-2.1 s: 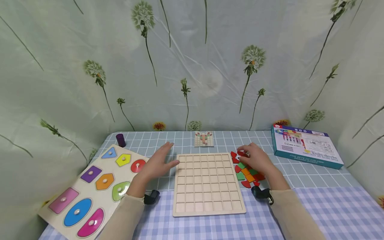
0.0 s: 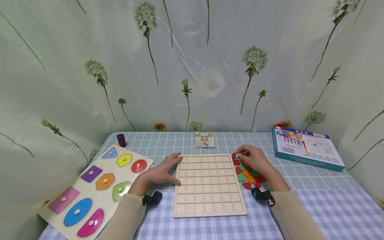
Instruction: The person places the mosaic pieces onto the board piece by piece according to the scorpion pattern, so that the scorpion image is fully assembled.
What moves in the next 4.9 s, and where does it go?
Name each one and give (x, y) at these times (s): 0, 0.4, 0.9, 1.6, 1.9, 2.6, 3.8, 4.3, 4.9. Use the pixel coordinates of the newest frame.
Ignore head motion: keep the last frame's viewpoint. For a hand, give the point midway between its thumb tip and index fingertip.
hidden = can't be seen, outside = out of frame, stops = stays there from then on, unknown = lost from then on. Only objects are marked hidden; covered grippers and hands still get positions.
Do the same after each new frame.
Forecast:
white eye tile: (238, 156) (237, 154) (230, 155) (210, 153) (202, 155) (199, 157) stops
right hand: (236, 155) (234, 153) (227, 155) (207, 153) (200, 153) (194, 157) (196, 158) (199, 156) (228, 147)

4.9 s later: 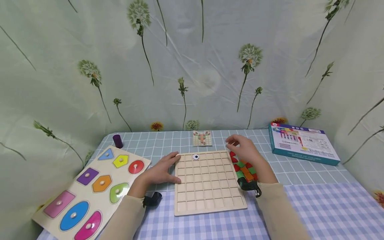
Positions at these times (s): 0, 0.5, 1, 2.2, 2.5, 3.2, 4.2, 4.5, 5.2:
white eye tile: (250, 152) (250, 152) (250, 152) (249, 148) (246, 146) (236, 144) (213, 151) (211, 154) (209, 156)
right hand: (225, 145) (244, 145) (248, 152) (247, 147) (245, 145) (236, 143) (211, 152) (208, 154) (208, 156)

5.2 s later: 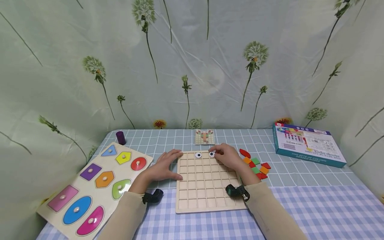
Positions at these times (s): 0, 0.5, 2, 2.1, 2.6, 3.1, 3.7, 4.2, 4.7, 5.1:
right hand: (210, 154) (211, 152) (209, 154) (209, 154) (209, 154) (212, 153) (232, 140) (240, 144) (240, 150) (239, 152)

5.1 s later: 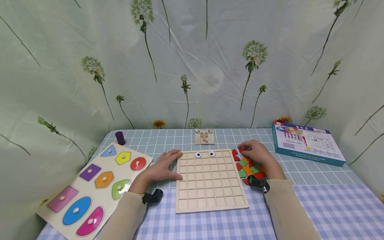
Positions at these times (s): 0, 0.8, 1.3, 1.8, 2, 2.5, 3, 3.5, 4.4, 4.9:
red quarter-circle tile: (242, 151) (243, 146) (235, 146) (223, 154) stops
right hand: (239, 151) (240, 147) (233, 145) (222, 149) (219, 153) (217, 155) (217, 154) (218, 154) stops

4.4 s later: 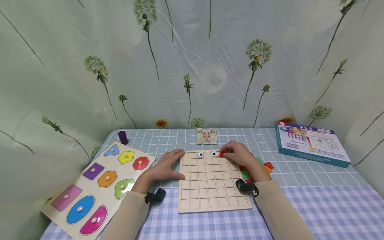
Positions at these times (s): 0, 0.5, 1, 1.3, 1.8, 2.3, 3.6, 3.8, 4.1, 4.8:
right hand: (220, 154) (222, 151) (239, 143) (243, 147) (241, 151) (238, 152) (239, 152) (239, 150) (237, 147) (234, 152)

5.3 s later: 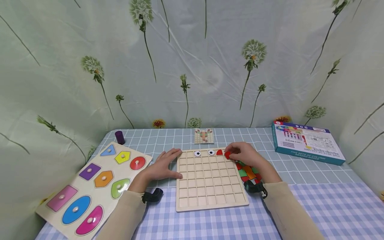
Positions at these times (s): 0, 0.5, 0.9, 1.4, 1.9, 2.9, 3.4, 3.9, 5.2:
green mosaic tile: hidden hidden hidden hidden hidden hidden hidden (246, 159) (237, 151)
right hand: (226, 155) (226, 156) (225, 157) (225, 158) (225, 157) (235, 154) (240, 161) (241, 163) (236, 149)

